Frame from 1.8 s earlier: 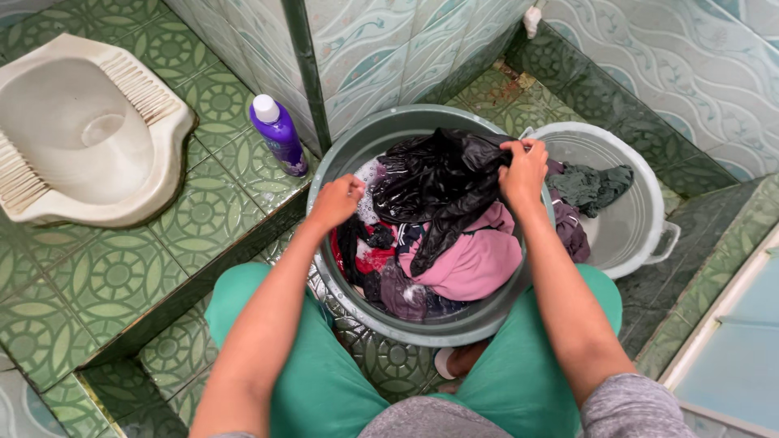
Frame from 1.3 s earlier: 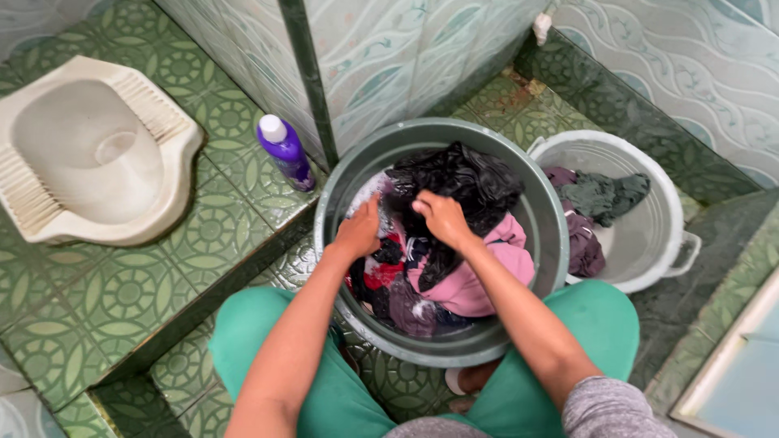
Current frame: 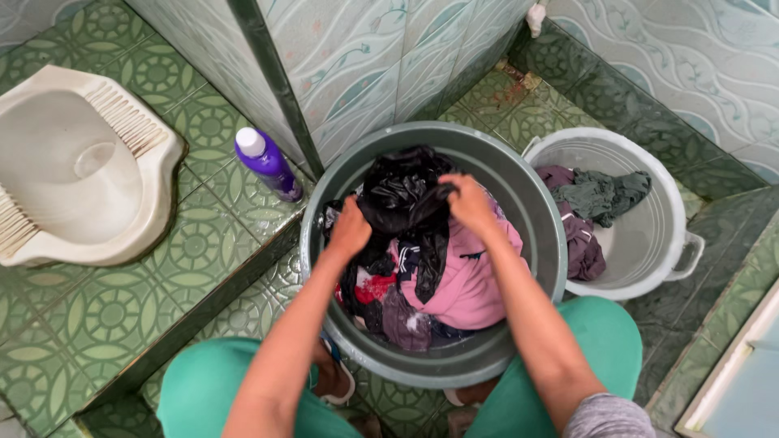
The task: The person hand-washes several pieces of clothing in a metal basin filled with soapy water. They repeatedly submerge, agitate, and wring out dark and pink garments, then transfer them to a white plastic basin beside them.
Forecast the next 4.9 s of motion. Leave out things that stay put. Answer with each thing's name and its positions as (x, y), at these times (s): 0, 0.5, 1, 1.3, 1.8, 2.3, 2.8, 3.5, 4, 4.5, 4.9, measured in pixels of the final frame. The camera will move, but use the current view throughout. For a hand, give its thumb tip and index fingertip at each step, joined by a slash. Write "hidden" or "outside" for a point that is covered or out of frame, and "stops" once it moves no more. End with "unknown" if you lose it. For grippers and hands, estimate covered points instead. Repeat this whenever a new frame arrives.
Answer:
black garment: (405, 201) (419, 214) (413, 215) (411, 200) (417, 209) (407, 202) (399, 216) (394, 237) (402, 249) (414, 263) (411, 253)
left hand: (364, 213)/(354, 190) (400, 244)/(397, 228) (395, 252)/(398, 234) (368, 211)/(368, 195) (398, 228)/(395, 208) (394, 228)/(395, 209) (428, 269)/(420, 268) (402, 256)/(412, 267) (393, 226)/(398, 225) (409, 249)/(409, 257) (397, 219)/(401, 239)
right hand: (451, 192)/(438, 177) (405, 233)/(414, 218) (420, 242)/(420, 242) (443, 180)/(443, 173) (409, 229)/(412, 213) (417, 212)/(420, 206) (418, 228)/(422, 225) (417, 233)/(412, 242) (393, 278)/(409, 259) (427, 214)/(417, 220) (403, 245)/(413, 244)

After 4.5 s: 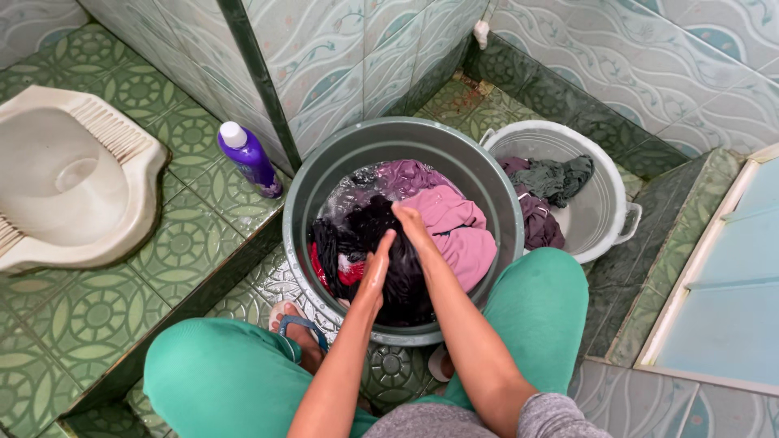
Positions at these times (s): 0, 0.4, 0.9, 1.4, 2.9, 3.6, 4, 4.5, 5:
black garment: (392, 249) (387, 237) (398, 231) (398, 231) (410, 202) (398, 201) (404, 210) (409, 210) (526, 151)
left hand: (385, 235)/(387, 245) (374, 210)/(379, 230) (375, 183)/(380, 202) (381, 181)/(384, 175) (349, 198)/(389, 204) (397, 189)/(397, 204) (403, 235)/(408, 222) (412, 222)/(403, 207) (396, 144)/(400, 142)
right hand: (400, 203)/(392, 211) (378, 222)/(388, 224) (407, 172)/(388, 169) (397, 159)/(398, 168) (414, 189)/(437, 170) (433, 158)/(409, 145) (416, 187)/(416, 175) (427, 187)/(427, 191) (561, 173)/(534, 152)

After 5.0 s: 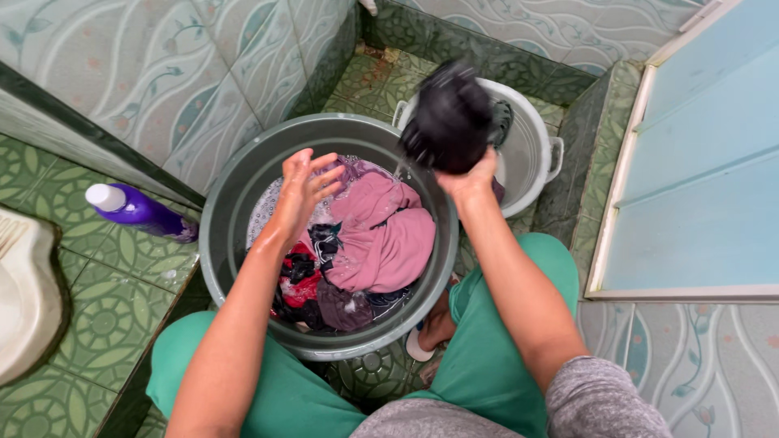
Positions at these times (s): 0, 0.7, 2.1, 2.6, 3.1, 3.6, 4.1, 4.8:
black garment: (450, 118) (496, 148) stops
pink garment with navy trim: (379, 234) (379, 234) (358, 232) (293, 245) (365, 232) (393, 229) (377, 224) (377, 224)
red garment: (299, 280) (299, 280) (303, 268) (276, 259) (303, 267) (329, 275) (326, 280) (296, 246)
mauve garment: (353, 170) (353, 170) (353, 170) (353, 170) (353, 170) (353, 170) (339, 181) (321, 221)
left hand: (303, 156)/(311, 149) (284, 173)/(286, 166) (271, 214)/(269, 209) (263, 232)/(258, 224) (350, 285)/(323, 248) (351, 259)/(327, 239) (342, 261)/(320, 241) (321, 241)/(339, 246)
right hand: (489, 132)/(458, 117) (441, 125)/(433, 123) (344, 269)/(333, 250) (333, 228)/(316, 207) (367, 287)/(352, 241) (364, 254)/(361, 232) (349, 198)/(352, 180) (323, 259)/(335, 269)

